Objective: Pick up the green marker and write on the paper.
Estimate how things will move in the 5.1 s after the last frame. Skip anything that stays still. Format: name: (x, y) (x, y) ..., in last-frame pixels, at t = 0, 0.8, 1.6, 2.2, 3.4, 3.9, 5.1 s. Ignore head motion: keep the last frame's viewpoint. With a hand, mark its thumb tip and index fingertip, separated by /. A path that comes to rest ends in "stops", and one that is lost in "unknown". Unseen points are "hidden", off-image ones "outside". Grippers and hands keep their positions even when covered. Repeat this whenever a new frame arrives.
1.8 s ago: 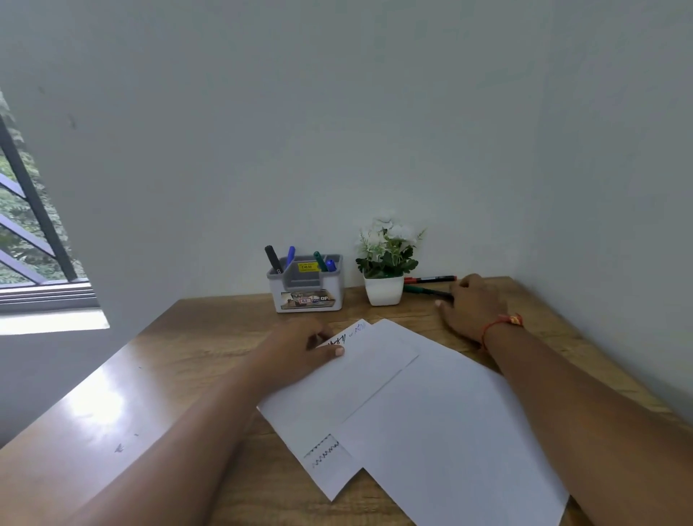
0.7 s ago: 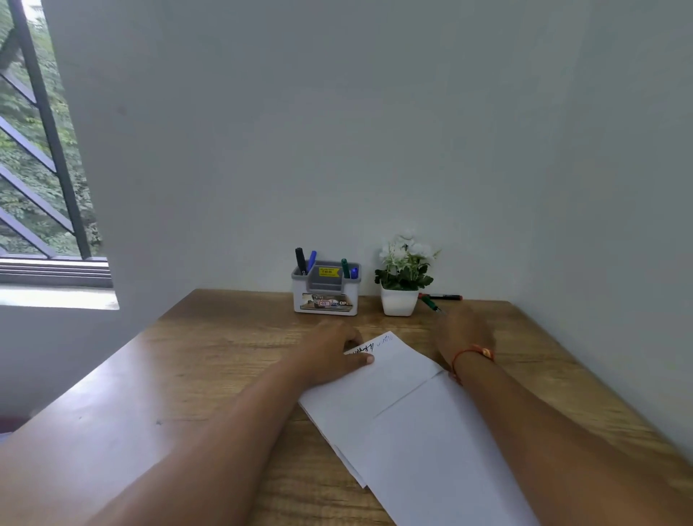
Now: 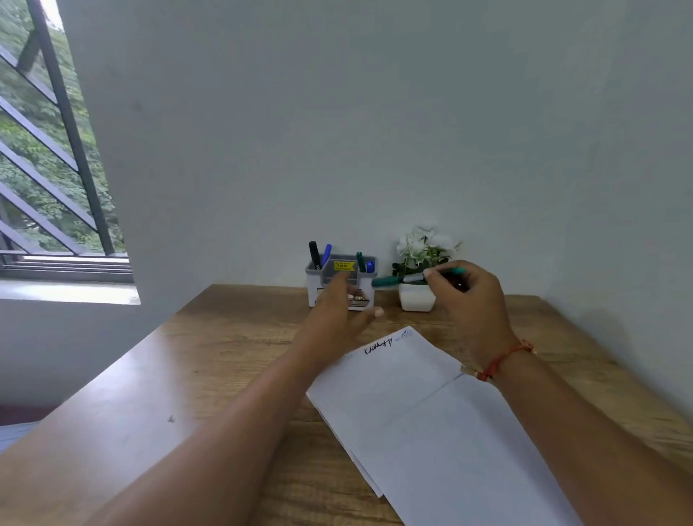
green marker: (418, 277) (434, 307) (414, 364) (433, 359) (383, 344) (382, 342) (379, 334)
white paper sheets: (439, 434) (439, 434) (441, 446) (466, 441) stops
green marker cap: (386, 282) (386, 318) (320, 327) (342, 340) (332, 347) stops
left hand: (383, 308)/(356, 274) (398, 326)/(406, 319) (324, 341)/(332, 344) (357, 356)/(362, 348) (335, 361)/(345, 353) stops
right hand: (426, 270)/(426, 277) (397, 296)/(396, 318) (379, 390)/(374, 354) (407, 385)/(397, 345) (355, 361)/(356, 361) (351, 354)/(366, 362) (350, 353)/(356, 364)

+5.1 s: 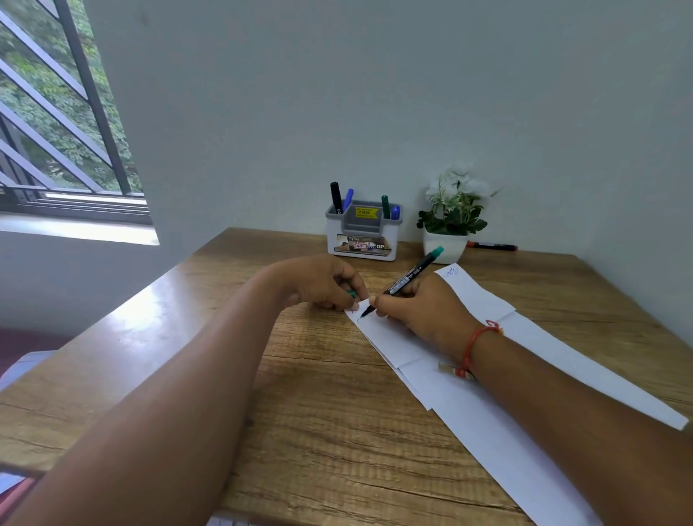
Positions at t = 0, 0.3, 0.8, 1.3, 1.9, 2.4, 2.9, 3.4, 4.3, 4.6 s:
right hand: (372, 298)/(377, 310) (368, 304)/(378, 317) (373, 299)/(377, 307) (374, 302)/(381, 312) (376, 300)/(380, 306) (379, 298)/(385, 309) (379, 298)/(385, 305) (382, 296)/(388, 303) (383, 295)/(392, 303) (385, 293)/(391, 295)

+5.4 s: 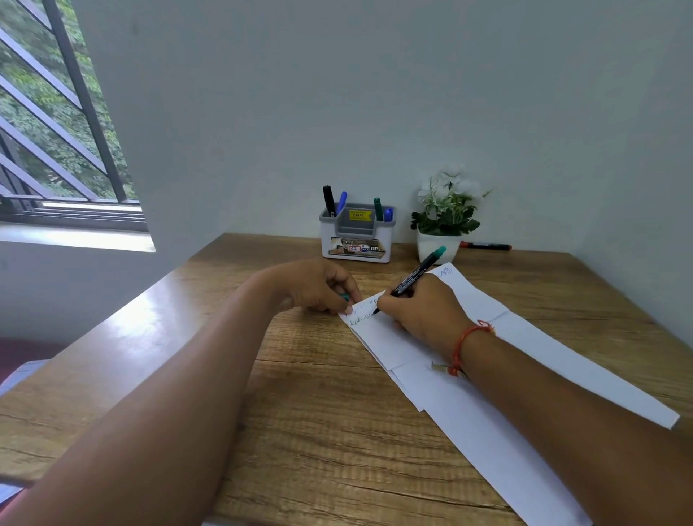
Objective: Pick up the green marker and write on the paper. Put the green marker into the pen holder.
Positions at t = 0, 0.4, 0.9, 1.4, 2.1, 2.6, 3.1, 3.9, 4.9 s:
green marker: (410, 280) (407, 280) (419, 276) (435, 262) (425, 247) (410, 257) (417, 254) (378, 167) (386, 199)
green marker cap: (345, 297) (345, 297) (345, 297) (350, 257) (361, 253) (366, 260) (383, 253) (356, 160) (387, 195)
left hand: (349, 310)/(357, 302) (348, 311)/(357, 302) (350, 310)/(357, 303) (355, 268)/(361, 260) (364, 270)/(371, 248) (373, 279)/(377, 252) (385, 264)/(381, 253) (364, 158)/(353, 151) (387, 177)/(381, 193)
right hand: (380, 294)/(386, 301) (375, 299)/(385, 307) (389, 287)/(387, 295) (416, 254)/(401, 255) (429, 233)/(408, 241) (413, 244)/(407, 253) (413, 237)/(408, 254) (475, 216)/(458, 238) (463, 224)/(456, 242)

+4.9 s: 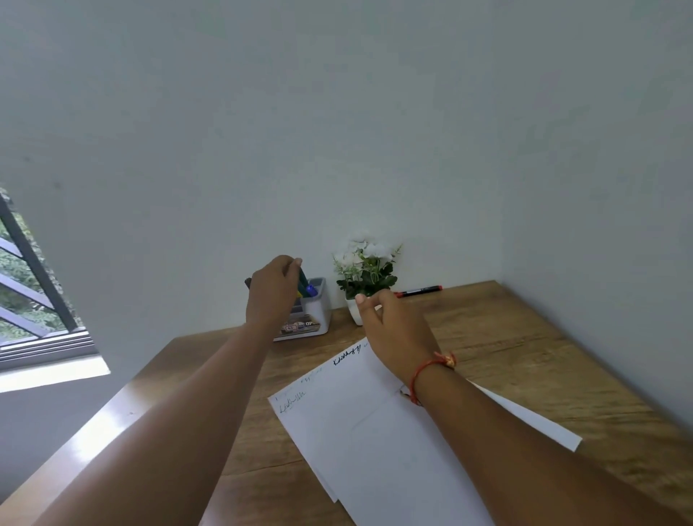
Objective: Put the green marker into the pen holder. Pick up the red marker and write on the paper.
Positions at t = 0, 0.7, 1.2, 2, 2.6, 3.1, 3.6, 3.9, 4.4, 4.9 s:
red marker: (419, 291) (419, 291) (409, 292) (422, 303) (341, 319) (375, 327) (377, 323) (376, 329) (334, 349) (333, 359)
red marker cap: (401, 294) (401, 294) (395, 294) (406, 305) (316, 322) (332, 342) (329, 334) (292, 350) (283, 370) (289, 370)
left hand: (295, 260)/(296, 273) (302, 340)/(302, 336) (314, 339)/(311, 331) (316, 339)/(315, 327) (313, 328)/(318, 317) (344, 346)/(349, 336) (322, 337)/(336, 320) (295, 354)/(302, 355) (300, 384)/(302, 383) (301, 387)/(296, 384)
right hand: (360, 291)/(366, 306) (391, 301)/(404, 305) (405, 304)/(413, 283) (428, 301)/(438, 295) (343, 321)/(345, 318) (334, 320)/(334, 338) (345, 313)/(324, 327) (340, 335)/(334, 343) (312, 374)/(311, 378) (307, 379)/(327, 385)

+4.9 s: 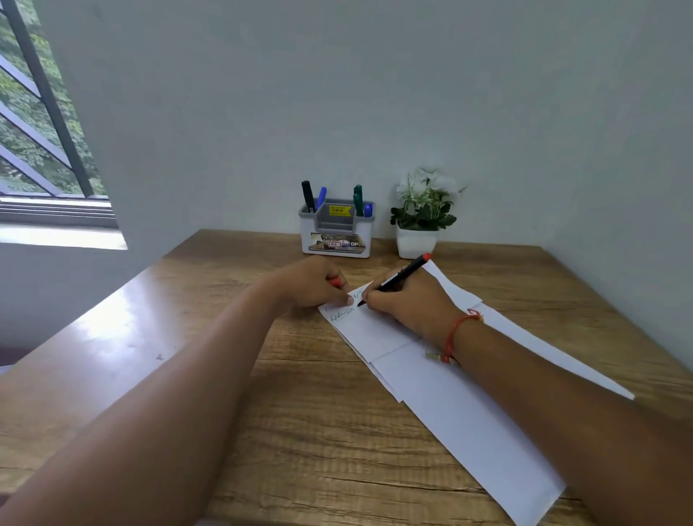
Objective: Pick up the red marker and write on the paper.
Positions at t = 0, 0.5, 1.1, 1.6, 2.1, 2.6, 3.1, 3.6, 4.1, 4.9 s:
right hand: (366, 292)/(381, 303) (367, 290)/(379, 301) (365, 293)/(380, 303) (370, 297)/(377, 300) (370, 291)/(385, 300) (372, 289)/(384, 299) (374, 289)/(385, 300) (376, 285)/(384, 296) stops

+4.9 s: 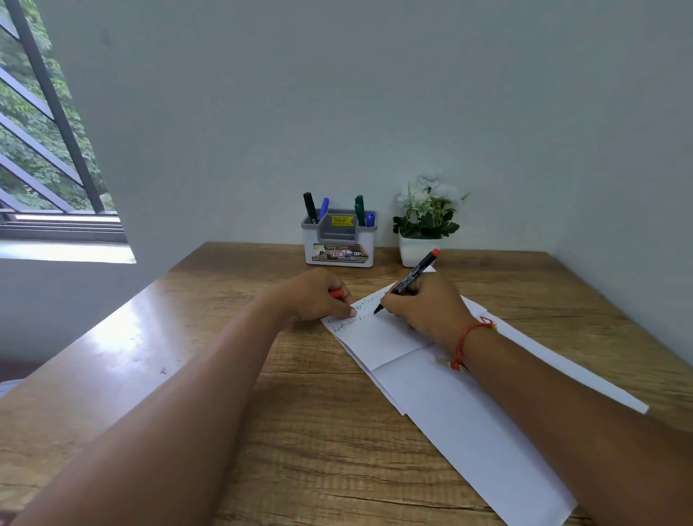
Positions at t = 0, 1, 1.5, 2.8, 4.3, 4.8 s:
red marker: (407, 281) (415, 276) (417, 276) (425, 274) (419, 254) (426, 256)
red marker cap: (337, 293) (337, 294) (336, 294) (336, 294) (367, 264) (390, 267)
left hand: (354, 311)/(351, 309) (353, 312)/(349, 310) (353, 313)/(350, 310) (352, 312)/(350, 310) (379, 278)/(382, 265) (390, 278)/(395, 270)
right hand: (384, 296)/(388, 302) (390, 290)/(395, 298) (394, 289)/(397, 297) (408, 278)/(404, 287) (415, 241)/(408, 259) (406, 254)/(398, 262)

